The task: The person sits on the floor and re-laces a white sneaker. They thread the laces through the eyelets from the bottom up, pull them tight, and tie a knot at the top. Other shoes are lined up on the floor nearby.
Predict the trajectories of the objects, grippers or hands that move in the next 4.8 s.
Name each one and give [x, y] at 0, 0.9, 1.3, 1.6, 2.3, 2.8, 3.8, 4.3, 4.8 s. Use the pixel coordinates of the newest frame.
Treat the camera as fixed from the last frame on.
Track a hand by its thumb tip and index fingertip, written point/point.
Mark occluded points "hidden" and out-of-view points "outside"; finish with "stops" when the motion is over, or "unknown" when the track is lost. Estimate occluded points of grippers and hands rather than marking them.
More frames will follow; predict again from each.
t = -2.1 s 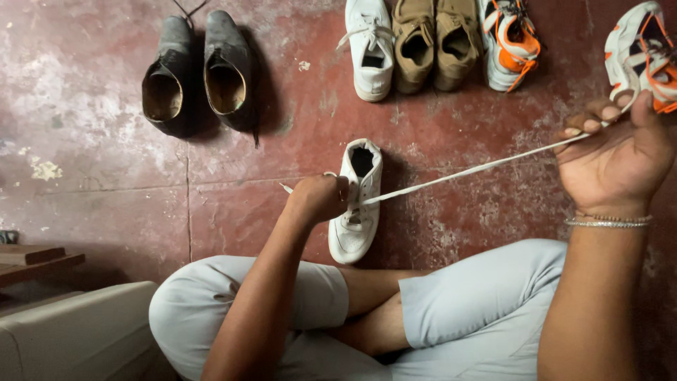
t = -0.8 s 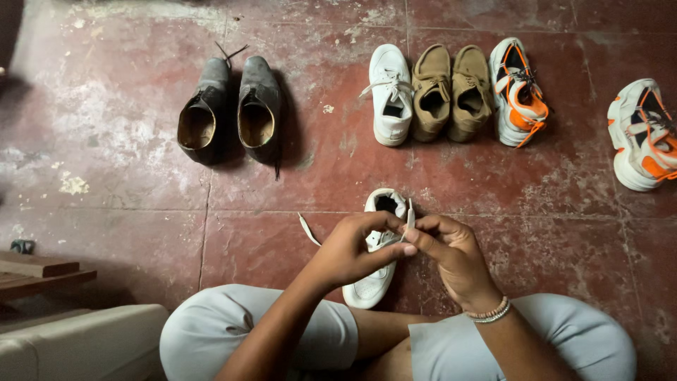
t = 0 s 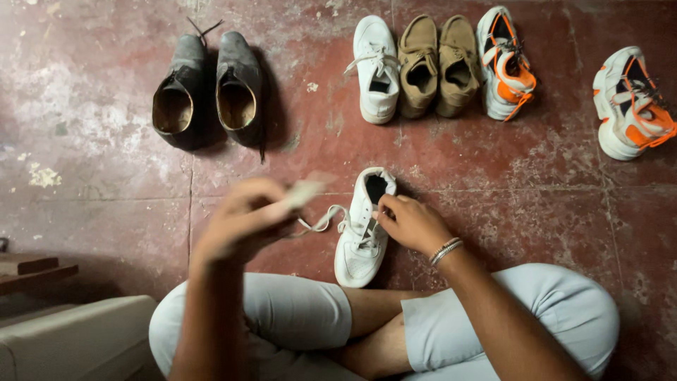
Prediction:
white shoelace: [330, 216] [371, 230] [367, 232] [368, 232] [340, 215] stops
left hand: [279, 208]/[283, 216] [373, 232]/[371, 226] [360, 223]/[363, 219] [373, 232]/[371, 226] [374, 228]/[375, 226] [372, 233]/[373, 227] stops
right hand: [377, 214]/[383, 207] [394, 228]/[376, 214] [392, 232]/[379, 218] [391, 231]/[382, 222] [389, 230]/[383, 223] [388, 228]/[384, 224] [387, 233]/[386, 231] [387, 234]/[387, 232] [394, 242]/[396, 238]

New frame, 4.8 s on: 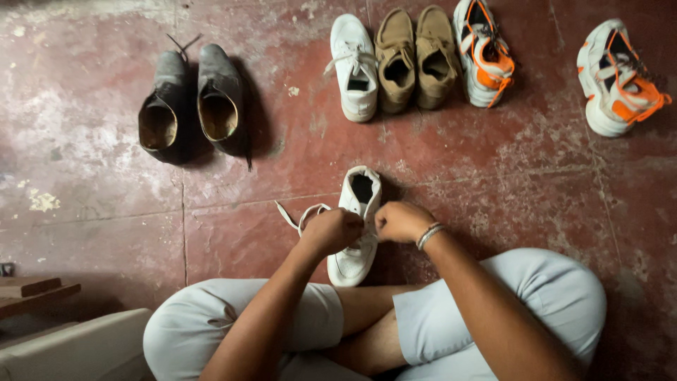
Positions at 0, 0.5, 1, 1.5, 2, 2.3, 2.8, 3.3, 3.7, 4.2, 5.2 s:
white shoelace: [330, 214] [344, 222] [374, 230] [376, 231] [376, 230] [375, 231] [372, 229] [373, 231] [386, 230] [369, 232] [360, 232]
left hand: [360, 230]/[357, 227] [359, 230]/[358, 226] [361, 228]/[358, 228] [360, 225]/[358, 225] [361, 226]/[359, 225] [361, 227]/[358, 227] [360, 226]/[358, 227] [354, 235]/[360, 228] [352, 238]/[360, 231] [331, 221]/[338, 210] [339, 222]/[343, 221]
right hand: [382, 237]/[384, 232] [379, 234]/[378, 228] [407, 226]/[409, 226] [399, 234]/[406, 231] [394, 236]/[399, 229] [399, 238]/[402, 233] [386, 231]/[387, 229] [392, 230]/[394, 233] [429, 230]/[430, 236] [399, 232]/[398, 214] [371, 237]/[378, 228]

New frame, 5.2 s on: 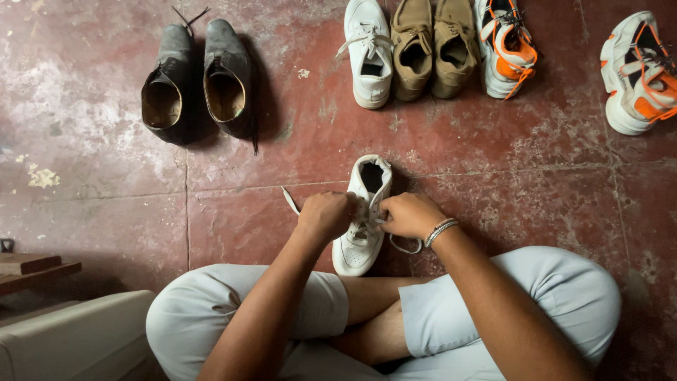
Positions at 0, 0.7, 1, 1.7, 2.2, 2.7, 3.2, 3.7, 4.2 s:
white shoelace: [368, 222] [367, 222] [367, 221] [366, 219] [363, 218] [381, 211] [384, 209] [396, 208] [441, 195]
left hand: [348, 211]/[350, 210] [338, 215]/[344, 215] [337, 215]/[339, 217] [333, 217]/[338, 215] [332, 208]/[336, 206] [364, 215]/[362, 203] [377, 218]/[375, 211] [374, 213]/[372, 209] [373, 214]/[372, 209]
right hand: [379, 228]/[386, 220] [392, 220]/[395, 223] [393, 220]/[393, 220] [391, 217]/[394, 218] [382, 228]/[388, 212] [384, 221]/[389, 215] [397, 205]/[404, 204] [433, 208]/[444, 215] [584, 156]/[576, 182]

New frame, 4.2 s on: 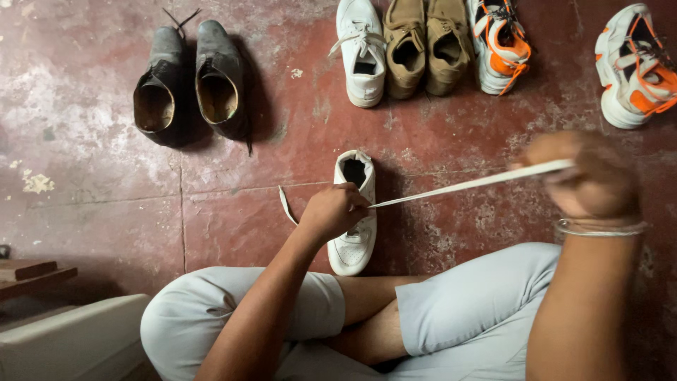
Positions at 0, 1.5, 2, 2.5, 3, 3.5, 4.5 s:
white shoelace: [434, 193] [454, 193] [449, 199] [379, 209] [362, 214] stops
left hand: [367, 213]/[366, 208] [357, 195]/[343, 192] [354, 204]/[360, 186] [358, 197]/[354, 192] [357, 201]/[355, 195] [357, 202]/[354, 194] [351, 207]/[345, 207]
right hand: [575, 151]/[568, 178] [670, 141]/[669, 152] [672, 152]/[665, 168] [390, 197]/[390, 193] [369, 205]/[368, 199] [368, 202]/[364, 196] [368, 204]/[362, 198]

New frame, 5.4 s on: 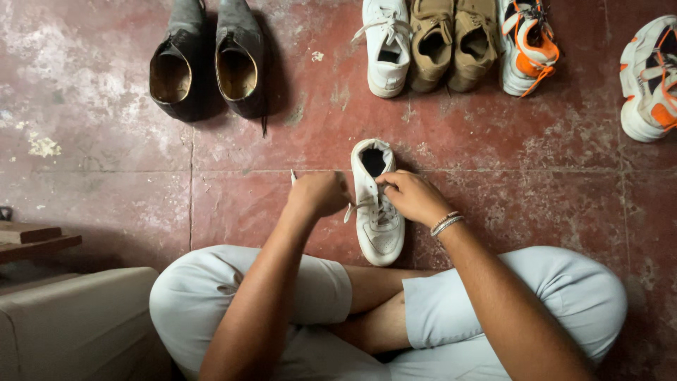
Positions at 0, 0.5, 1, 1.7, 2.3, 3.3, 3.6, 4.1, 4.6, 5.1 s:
white shoelace: [360, 204] [371, 206] [341, 199] [370, 208] [345, 202] [373, 204] stops
left hand: [348, 201]/[343, 195] [371, 195]/[361, 197] [289, 196]/[277, 195] [372, 201]/[367, 197] [296, 191]/[296, 188] [368, 194]/[363, 193] [368, 194]/[364, 195] [363, 199]/[358, 195] [364, 201]/[356, 196] [369, 201]/[364, 197]
right hand: [388, 189]/[379, 181] [377, 185]/[378, 182] [375, 185]/[379, 185] [379, 185]/[378, 181] [377, 184]/[380, 183] [390, 192]/[392, 191] [392, 187]/[393, 191] [395, 199]/[398, 192] [391, 201]/[389, 190] [375, 187]/[381, 178]

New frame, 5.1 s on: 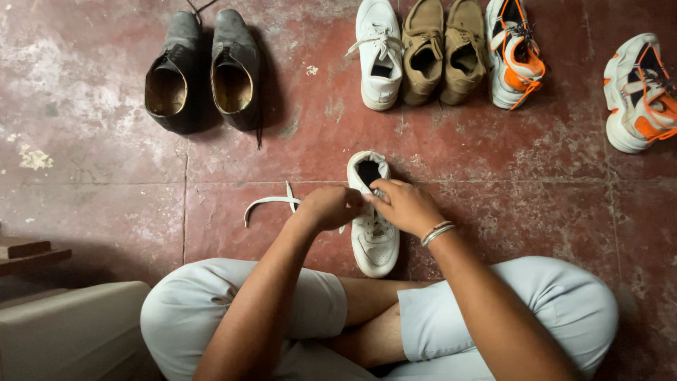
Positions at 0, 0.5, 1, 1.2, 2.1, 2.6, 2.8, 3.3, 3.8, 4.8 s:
white shoelace: [366, 217] [355, 215] [354, 214] [357, 213] [362, 216] [355, 213] [356, 211] [356, 206] [356, 204] [362, 203]
left hand: [363, 212]/[358, 208] [343, 215]/[345, 215] [344, 202]/[333, 202] [354, 217]/[335, 214] [355, 220]/[347, 218] [345, 215]/[341, 211] [344, 214]/[348, 208] [341, 193]/[345, 193] [341, 188]/[346, 186] [348, 187]/[349, 184]
right hand: [369, 198]/[375, 189] [369, 199]/[377, 195] [369, 199]/[376, 193] [369, 199]/[375, 194] [369, 200]/[376, 192] [369, 208]/[372, 172] [386, 188]/[405, 131] [387, 183]/[420, 120] [388, 184]/[414, 124] [366, 219]/[370, 216]

